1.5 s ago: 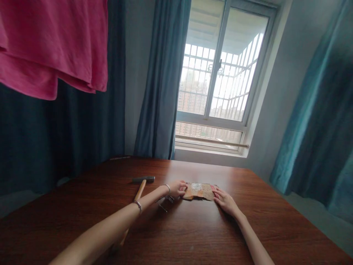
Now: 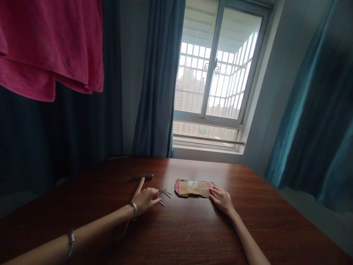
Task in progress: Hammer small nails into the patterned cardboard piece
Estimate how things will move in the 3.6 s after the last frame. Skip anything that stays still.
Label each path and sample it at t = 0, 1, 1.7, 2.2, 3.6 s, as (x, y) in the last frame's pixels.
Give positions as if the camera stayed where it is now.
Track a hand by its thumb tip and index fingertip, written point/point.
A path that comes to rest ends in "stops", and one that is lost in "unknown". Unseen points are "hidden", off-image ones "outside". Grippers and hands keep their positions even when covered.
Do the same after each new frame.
small metal nail: (162, 204) (184, 180) (192, 180) stops
left hand: (162, 198)/(156, 200) (183, 181)/(183, 182) (192, 177)/(193, 178) stops

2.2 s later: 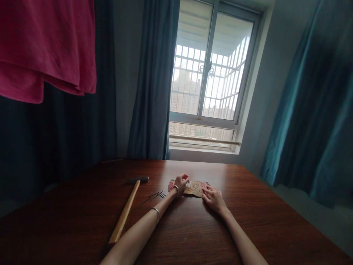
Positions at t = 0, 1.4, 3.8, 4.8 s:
wooden-handled hammer: (129, 204) (129, 204) (197, 180) (202, 189)
right hand: (204, 195)/(202, 189) (204, 195)/(202, 189) (192, 170)/(192, 177) (197, 179)/(195, 184)

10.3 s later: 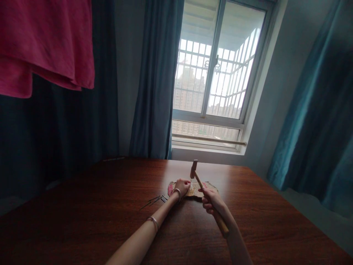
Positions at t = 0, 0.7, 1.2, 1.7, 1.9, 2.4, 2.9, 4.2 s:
wooden-handled hammer: (207, 197) (207, 197) (209, 195) (226, 195) (225, 199) (223, 200) (222, 201) (224, 203)
right hand: (201, 185)/(199, 191) (201, 185)/(199, 191) (203, 185)/(201, 189) (221, 191)/(221, 194) (220, 194)/(220, 198) (220, 196)/(219, 197) (221, 197)/(222, 197) (199, 187)/(197, 185)

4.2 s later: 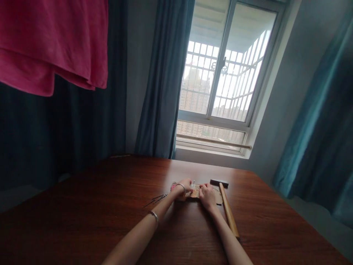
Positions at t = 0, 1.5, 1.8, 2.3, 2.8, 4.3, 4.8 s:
small metal nail: (151, 203) (152, 198) (167, 186) (184, 190) (198, 183) (196, 185) (195, 185)
left hand: (193, 191)/(193, 185) (148, 202)/(150, 203) (167, 188)/(167, 189) (184, 192)/(183, 194) (186, 183)/(187, 184) (196, 184)/(195, 183) (197, 184)/(195, 183)
right hand: (202, 189)/(200, 187) (202, 191)/(199, 188) (201, 190)/(197, 187) (186, 191)/(184, 193) (198, 180)/(197, 182) (196, 185)/(195, 186) (197, 186)/(194, 186)

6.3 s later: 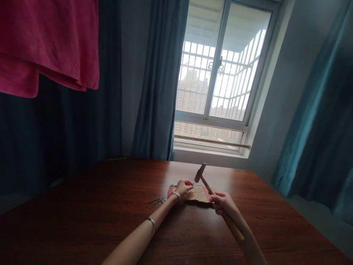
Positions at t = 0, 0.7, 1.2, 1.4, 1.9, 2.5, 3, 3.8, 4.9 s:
wooden-handled hammer: (218, 203) (216, 204) (215, 204) (214, 205) (214, 205) (214, 205) (223, 203) (227, 209) (226, 208)
right hand: (212, 196)/(212, 198) (208, 197)/(211, 201) (208, 197)/(210, 202) (207, 197)/(209, 203) (207, 198)/(209, 203) (207, 198)/(208, 203) (220, 201)/(217, 196) (225, 205)/(222, 202) (200, 201)/(201, 189)

